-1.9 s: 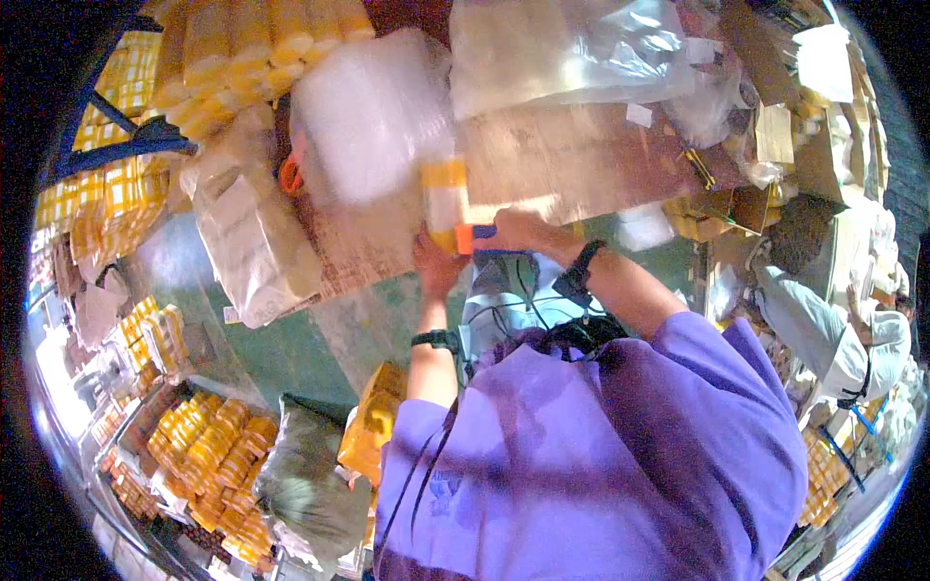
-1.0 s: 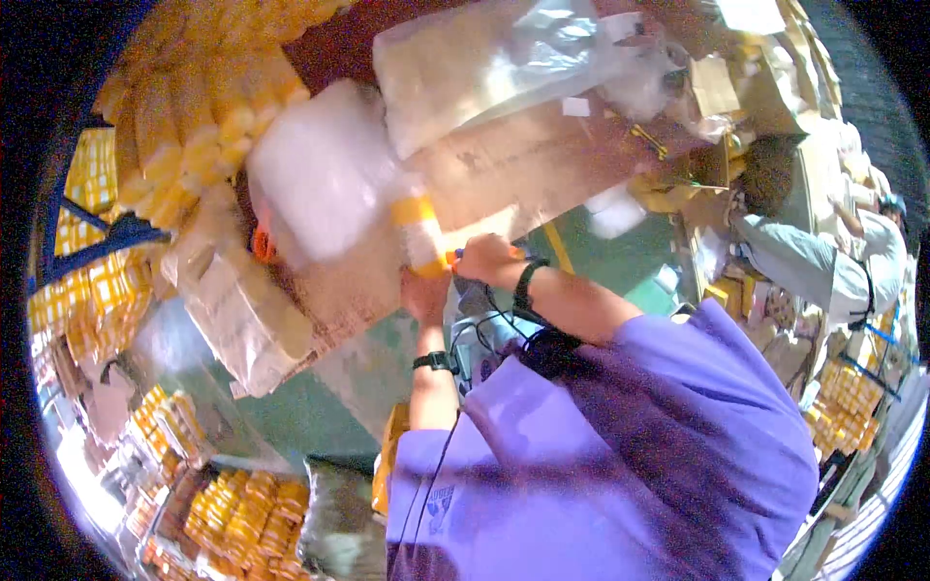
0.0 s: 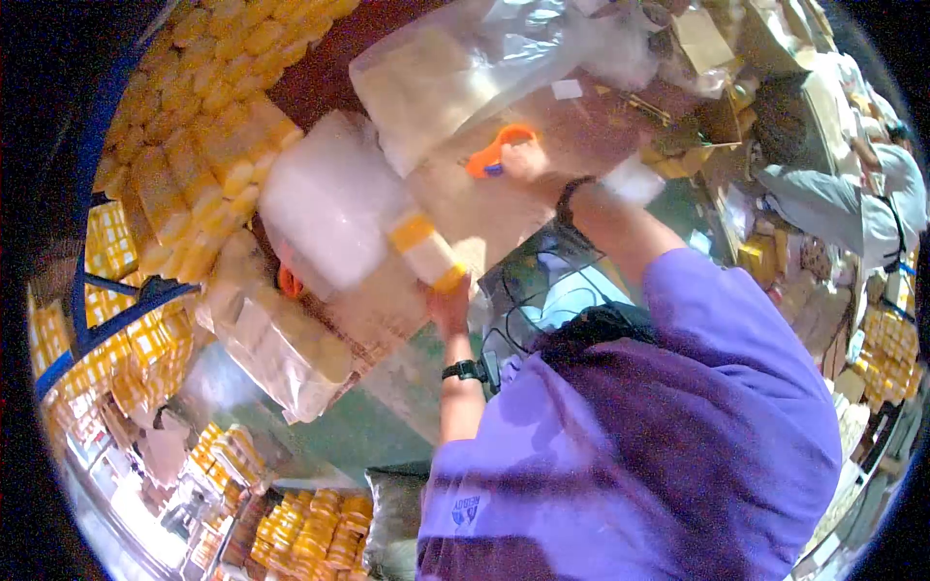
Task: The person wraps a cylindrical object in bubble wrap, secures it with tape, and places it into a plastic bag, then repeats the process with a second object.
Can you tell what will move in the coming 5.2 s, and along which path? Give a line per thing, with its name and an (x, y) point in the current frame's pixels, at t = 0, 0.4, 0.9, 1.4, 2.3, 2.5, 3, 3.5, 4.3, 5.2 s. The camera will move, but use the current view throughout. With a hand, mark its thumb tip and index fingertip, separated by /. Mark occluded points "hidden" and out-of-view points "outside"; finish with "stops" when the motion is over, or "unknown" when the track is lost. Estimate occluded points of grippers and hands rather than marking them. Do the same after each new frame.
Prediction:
bubble-wrapped cylinder with yellow tape: (426, 251) (447, 247) (448, 227) (446, 245) (442, 242) (444, 236) (442, 241) (444, 243) (447, 236) (455, 243)
left hand: (465, 275)/(429, 272) (430, 253)/(456, 237) (446, 260)/(475, 245) (437, 262)/(427, 235) (420, 258)/(416, 256) (425, 255)/(418, 253) (429, 252)/(421, 249) (437, 240)/(437, 233) (464, 239)/(452, 234) (464, 240)/(442, 245)
right hand: (501, 156)/(508, 157) (525, 231)/(507, 204) (462, 268)/(426, 215) (460, 257)/(436, 219) (455, 238)/(455, 212) (460, 229)/(463, 215) (459, 233)/(459, 219) (460, 250)/(458, 243) (452, 242)/(468, 225) (514, 181)/(514, 139)

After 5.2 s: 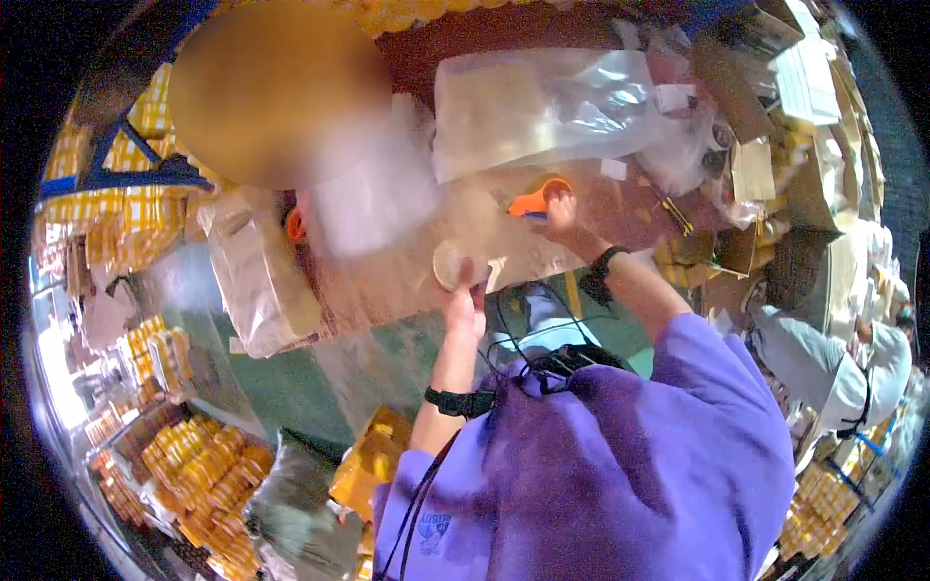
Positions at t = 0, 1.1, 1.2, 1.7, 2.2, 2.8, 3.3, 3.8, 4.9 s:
orange and blue tape dispenser: (541, 200) (515, 260) (517, 258) (508, 271) (508, 273) (506, 272) (509, 270) (521, 258) (518, 256)
left hand: (468, 263)/(447, 258) (490, 272)/(445, 263) (488, 272)/(446, 264) (490, 276)/(441, 264) (489, 278)/(442, 265) (492, 273)/(446, 260) (489, 282)/(446, 262) (474, 280)/(479, 266) (487, 288)/(499, 276)
right hand: (532, 230)/(549, 193) (533, 287)/(514, 266) (538, 287)/(518, 263) (534, 281)/(509, 250) (533, 276)/(507, 251) (531, 290)/(502, 281) (536, 290)/(507, 283) (543, 281)/(520, 263) (541, 280)/(515, 265)

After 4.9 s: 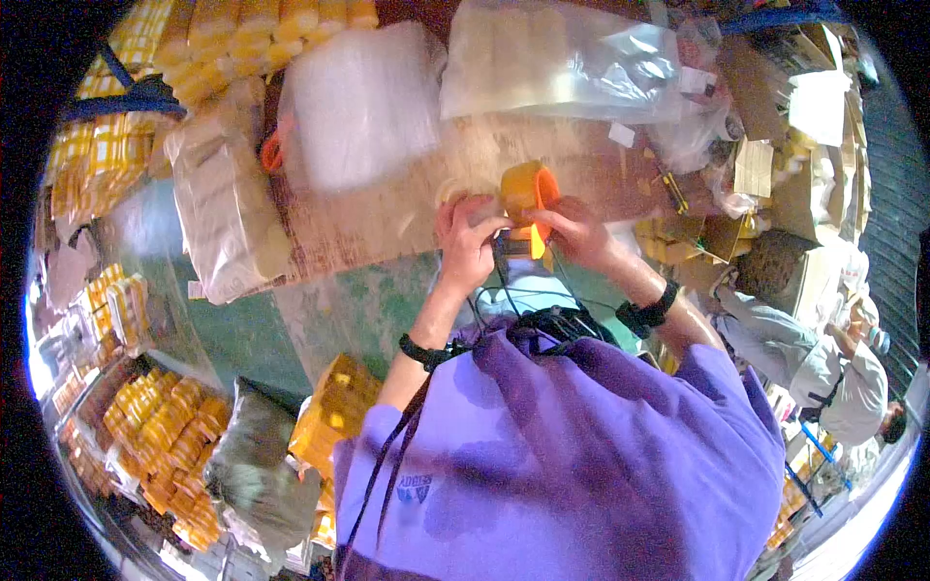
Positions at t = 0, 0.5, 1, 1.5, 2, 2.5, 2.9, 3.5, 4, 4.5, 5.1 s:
left hand: (492, 235)/(507, 224) (489, 229)/(506, 215) (490, 240)/(509, 228) (491, 242)/(513, 222) (494, 242)/(510, 227) (497, 242)/(514, 226) (506, 240)/(509, 225) (509, 240)/(516, 231) (512, 240)/(516, 230) (518, 233)/(516, 223) (509, 230)/(516, 216)

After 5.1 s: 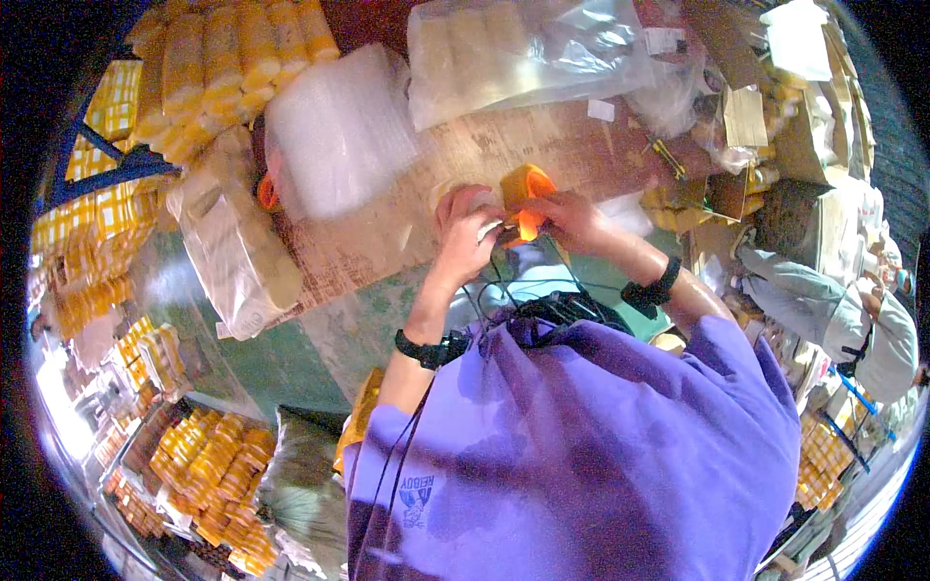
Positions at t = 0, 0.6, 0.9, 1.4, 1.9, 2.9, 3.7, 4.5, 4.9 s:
bubble-wrapped cylinder with yellow tape: (458, 192) (458, 192) (458, 192) (458, 192) (458, 192) (458, 192) (458, 192) (431, 199) (447, 198)
orange and blue tape dispenser: (526, 202) (526, 207) (527, 208) (531, 206) (526, 214) (523, 216) (513, 229) (495, 228) (506, 238)
left hand: (493, 227)/(497, 212) (502, 234)/(500, 225) (492, 228)/(493, 220) (493, 224)/(494, 219) (487, 223)/(481, 206) (484, 222)/(481, 213) (474, 210)/(471, 209) (450, 191)/(444, 186) (468, 198)/(463, 196)
right hand: (549, 226)/(525, 205) (548, 232)/(520, 208) (550, 233)/(522, 207) (542, 239)/(533, 204) (540, 239)/(523, 201) (543, 243)/(518, 206) (516, 261)/(506, 227) (478, 247)/(499, 236) (490, 241)/(495, 246)

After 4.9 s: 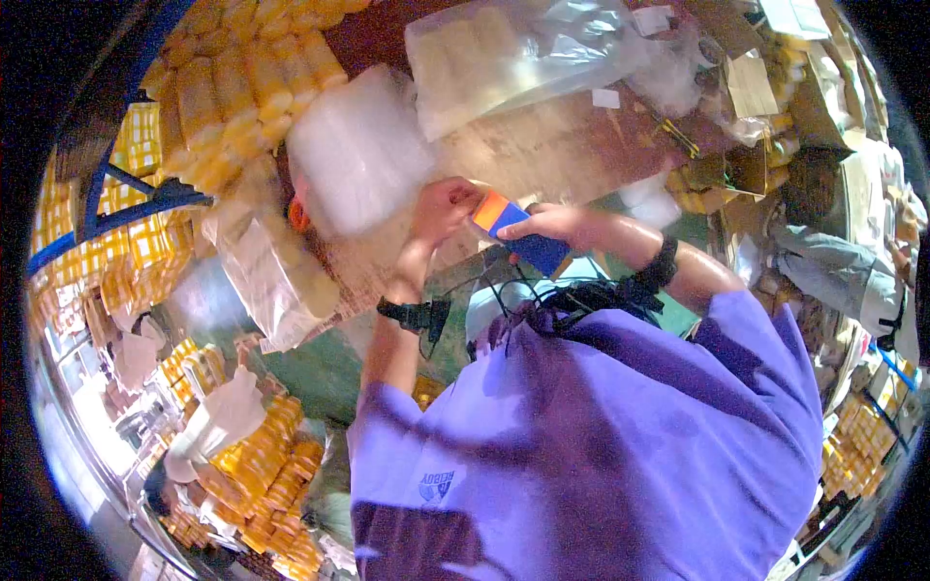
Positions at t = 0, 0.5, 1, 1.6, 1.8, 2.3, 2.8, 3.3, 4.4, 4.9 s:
bubble-wrapped cylinder with yellow tape: (462, 200) (459, 200) (455, 209) (451, 192) (442, 180) (415, 176) (392, 204) (413, 231) (423, 210) (437, 205)
orange and blue tape dispenser: (517, 231) (511, 229) (483, 208) (496, 209) (499, 205) (471, 196) (442, 204) (448, 200) (491, 154) (529, 152)
left hand: (479, 197)/(475, 196) (469, 187)/(470, 178) (475, 230)/(447, 176) (477, 211)/(448, 170) (470, 195)/(430, 157) (437, 192)/(412, 147) (400, 200)/(387, 198) (400, 231)/(386, 238) (454, 223)/(426, 190) (473, 198)/(448, 168)
right hand: (500, 235)/(509, 240) (494, 232)/(509, 237) (456, 208)/(469, 224) (471, 200)/(497, 220) (481, 205)/(505, 221) (456, 202)/(484, 192) (426, 220)/(451, 195) (433, 219)/(455, 188) (476, 165)/(499, 153) (522, 162)/(533, 151)

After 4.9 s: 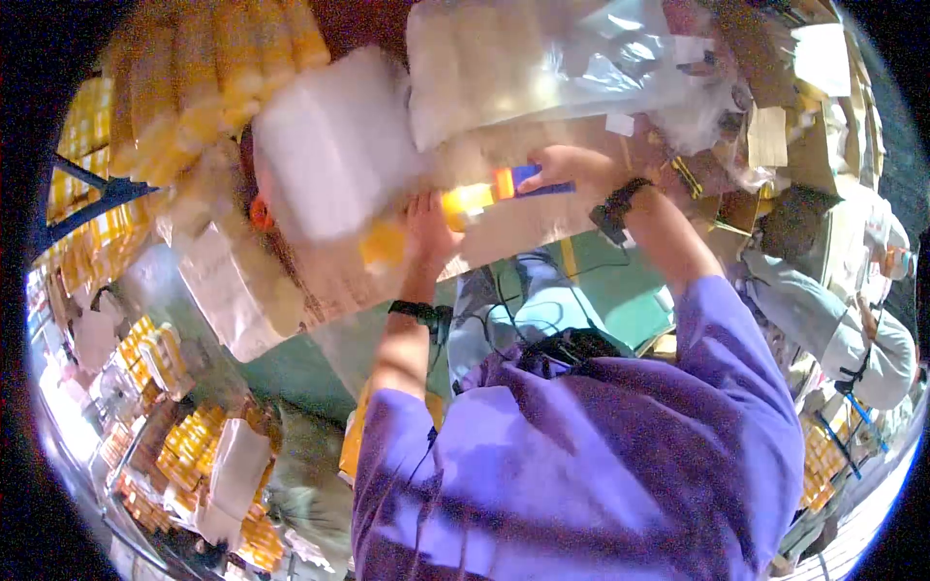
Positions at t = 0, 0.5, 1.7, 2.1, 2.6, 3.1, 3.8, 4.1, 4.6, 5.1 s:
bubble-wrapped cylinder with yellow tape: (421, 228) (426, 239) (347, 280) (347, 283) (353, 286) (355, 282) (404, 260) (379, 275) (397, 297) (408, 280)
orange and blue tape dispenser: (532, 180) (504, 210) (413, 268) (392, 277) (386, 265) (435, 246) (474, 241) (448, 262) (464, 264) (480, 272)
left hand: (461, 221)/(437, 185) (451, 254)/(410, 208) (358, 277)/(329, 260) (323, 289)/(315, 277) (344, 280)/(328, 261) (400, 289)/(365, 245) (418, 279)/(389, 241) (413, 286)/(361, 246) (431, 312)/(391, 257) (433, 280)/(389, 255)
right hand: (525, 193)/(535, 176) (496, 229)/(508, 197) (401, 291)/(421, 263) (378, 300)/(399, 266) (370, 289)/(376, 256) (423, 261)/(442, 233) (466, 262)/(479, 232) (435, 289)/(455, 249) (455, 290)/(467, 251) (469, 291)/(489, 259)

